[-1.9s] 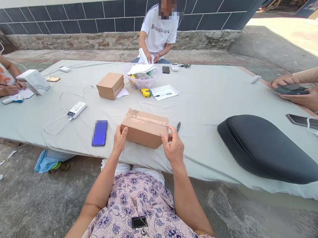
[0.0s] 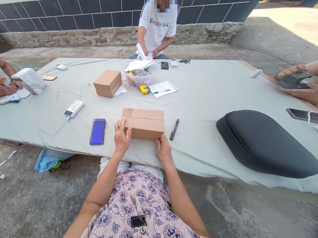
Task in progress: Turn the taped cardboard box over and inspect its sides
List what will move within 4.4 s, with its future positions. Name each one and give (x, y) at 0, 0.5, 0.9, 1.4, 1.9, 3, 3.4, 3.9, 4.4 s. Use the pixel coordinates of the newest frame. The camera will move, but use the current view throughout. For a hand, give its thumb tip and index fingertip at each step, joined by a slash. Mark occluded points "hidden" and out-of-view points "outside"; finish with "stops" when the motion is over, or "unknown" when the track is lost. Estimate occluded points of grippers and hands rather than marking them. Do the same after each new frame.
taped cardboard box with printed corner: (143, 124) (142, 120) (153, 123) (144, 123) (145, 121) (141, 119) (141, 119) (137, 119) (145, 120)
left hand: (131, 127)/(126, 118) (124, 127)/(120, 119) (129, 130)/(131, 128) (124, 127)/(122, 119) (144, 126)/(142, 115) (138, 122)/(135, 113) (137, 126)/(134, 116) (129, 127)/(126, 116) (126, 127)/(124, 119)
right hand: (158, 140)/(154, 137) (163, 136)/(166, 129) (167, 136)/(166, 130) (153, 134)/(151, 127) (153, 131)/(150, 125) unknown

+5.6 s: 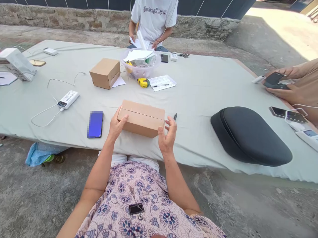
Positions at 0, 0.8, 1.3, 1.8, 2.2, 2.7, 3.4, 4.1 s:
taped cardboard box with printed corner: (142, 118) (140, 118) (140, 118) (139, 118) (139, 119) (139, 127) (141, 113) (140, 114)
left hand: (128, 114)/(123, 106) (122, 102)/(120, 97) (124, 103)/(122, 98) (128, 108)/(121, 99) (127, 112)/(123, 103) (124, 124)/(117, 110) (130, 119)/(124, 113) (129, 120)/(123, 114)
right hand: (160, 126)/(166, 116) (164, 112)/(162, 105) (163, 112)/(162, 104) (157, 114)/(161, 104) (157, 118)/(162, 106) (157, 130)/(163, 115) (149, 125)/(152, 116) (156, 125)/(154, 118)

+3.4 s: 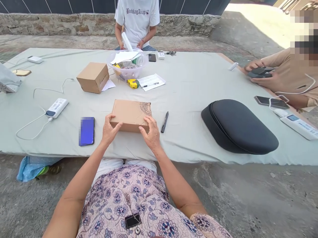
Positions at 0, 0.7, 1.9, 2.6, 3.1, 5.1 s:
taped cardboard box with printed corner: (131, 115) (130, 116) (131, 116) (137, 112) (134, 112) (134, 113)
black marker pen: (164, 122) (164, 122) (164, 122) (164, 122) (164, 122) (162, 128)
left hand: (121, 123)/(114, 117) (120, 123)/(114, 118) (119, 125)/(113, 120) (144, 149)/(135, 130) (121, 124)/(118, 115) (130, 121)/(117, 101)
right hand: (140, 126)/(142, 117) (147, 126)/(145, 119) (147, 105)/(145, 103) (152, 102)/(153, 98) (144, 103)/(142, 95) (167, 127)/(163, 125)

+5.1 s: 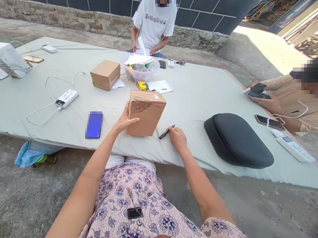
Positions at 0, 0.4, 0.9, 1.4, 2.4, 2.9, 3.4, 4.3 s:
black marker pen: (166, 132) (179, 138) (169, 135) (165, 145) (169, 128) stops
smartphone with blue screen: (94, 124) (94, 124) (94, 124) (94, 124) (95, 126) (96, 126) (108, 133) (141, 132)
left hand: (139, 120)/(128, 99) (142, 124)/(129, 101) (142, 126)/(130, 101) (134, 130)/(122, 106) unknown
right hand: (171, 132)/(167, 130) (166, 131)/(169, 128) (160, 127)/(159, 127) (156, 139)/(155, 136) (179, 125)/(175, 120) unknown

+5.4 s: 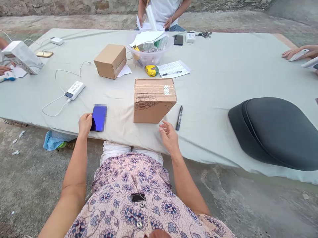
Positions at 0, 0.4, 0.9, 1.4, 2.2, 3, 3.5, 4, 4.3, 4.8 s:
taped cardboard box with printed corner: (154, 100) (154, 100) (136, 99) (138, 102) (138, 103) (137, 115) (141, 116) (141, 115) (144, 111) (143, 111)
left hand: (93, 117)/(94, 115) (129, 117)/(123, 101) (139, 109)/(140, 97) (143, 111)/(143, 99) (129, 106)/(125, 96) (119, 123)/(112, 109) (132, 127)/(122, 117) (137, 127)/(115, 111) (135, 127)/(117, 109) (127, 124)/(119, 118)
right hand: (160, 128)/(162, 121) (168, 112)/(183, 97) (152, 117)/(157, 110) (151, 113)/(163, 97) (149, 110)/(153, 100) (158, 121)/(166, 104) (148, 122)/(161, 120) (150, 123)/(165, 111) (161, 122)/(171, 111) (156, 122)/(162, 121)

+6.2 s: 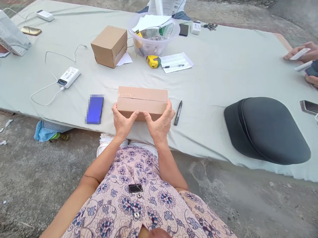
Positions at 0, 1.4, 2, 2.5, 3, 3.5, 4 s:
taped cardboard box with printed corner: (142, 103) (142, 101) (141, 93) (143, 95) (143, 95) (134, 92) (143, 99)
left hand: (139, 110)/(119, 103) (117, 117)/(118, 117) (123, 115)/(118, 103) (137, 112)/(133, 100) (135, 112)/(132, 101) (122, 109)/(119, 100) (119, 111)/(123, 111)
right hand: (145, 111)/(168, 98) (158, 121)/(156, 121) (148, 122)/(145, 120) (140, 111)/(154, 98) (154, 113)/(154, 104) (148, 116)/(147, 115) (154, 116)/(154, 114)

